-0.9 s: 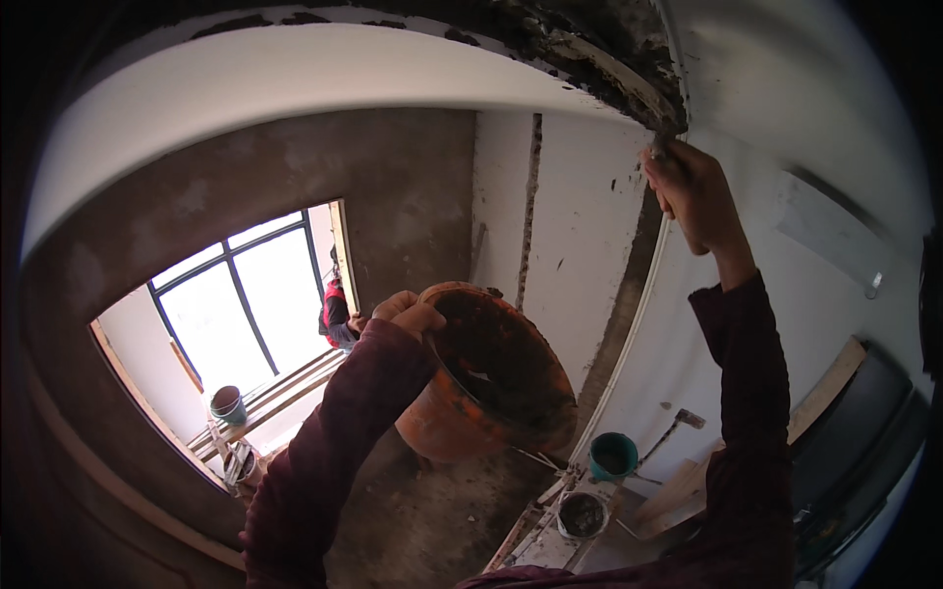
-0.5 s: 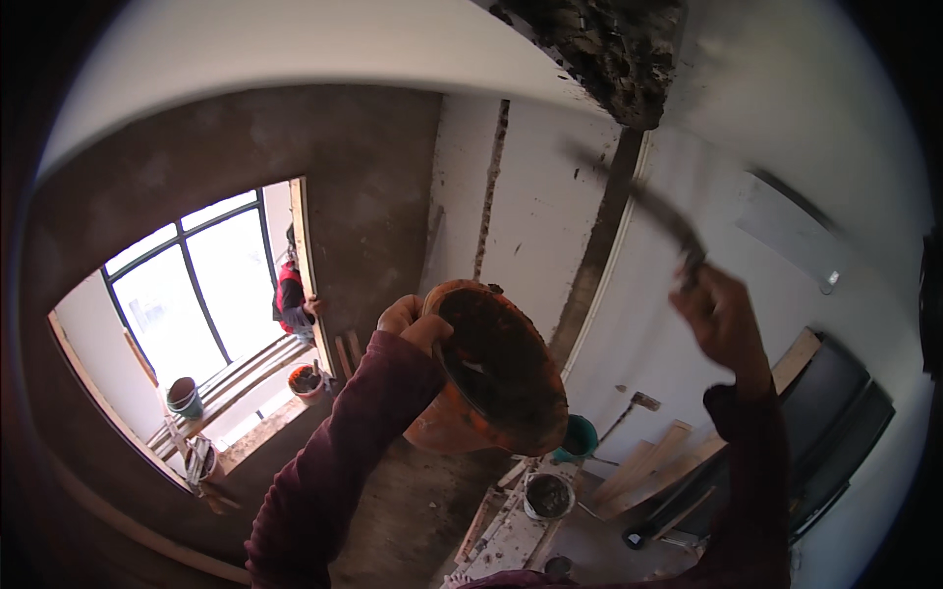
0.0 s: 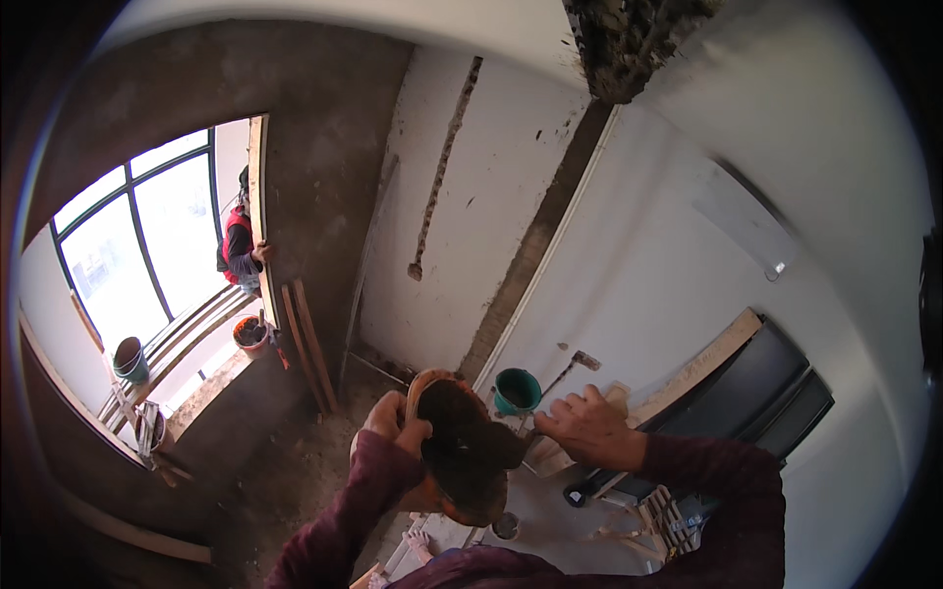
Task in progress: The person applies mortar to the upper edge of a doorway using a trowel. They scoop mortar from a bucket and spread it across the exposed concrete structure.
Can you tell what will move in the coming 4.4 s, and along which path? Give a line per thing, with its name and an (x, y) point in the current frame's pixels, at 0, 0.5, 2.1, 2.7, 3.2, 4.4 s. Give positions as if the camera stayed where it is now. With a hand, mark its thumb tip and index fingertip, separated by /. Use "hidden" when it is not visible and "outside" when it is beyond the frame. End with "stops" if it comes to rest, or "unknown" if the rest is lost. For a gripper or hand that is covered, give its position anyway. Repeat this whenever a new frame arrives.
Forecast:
orange mortar bucket: (458, 449) (452, 507) (488, 433) (497, 410) (499, 426) (460, 474)
metal trowel with wooden handle: (510, 443) (486, 493) (648, 267) (718, 105) (734, 67) (510, 469)
left hand: (426, 427)/(415, 424) (419, 499)/(410, 487) (441, 419)/(441, 426) (453, 413)/(453, 417) (457, 424)/(459, 416) (422, 487)/(411, 483)
right hand: (558, 429)/(553, 422) (514, 488)/(514, 484) (661, 326)/(662, 314) (728, 156)/(741, 159) (748, 111)/(772, 126) (551, 468)/(552, 455)

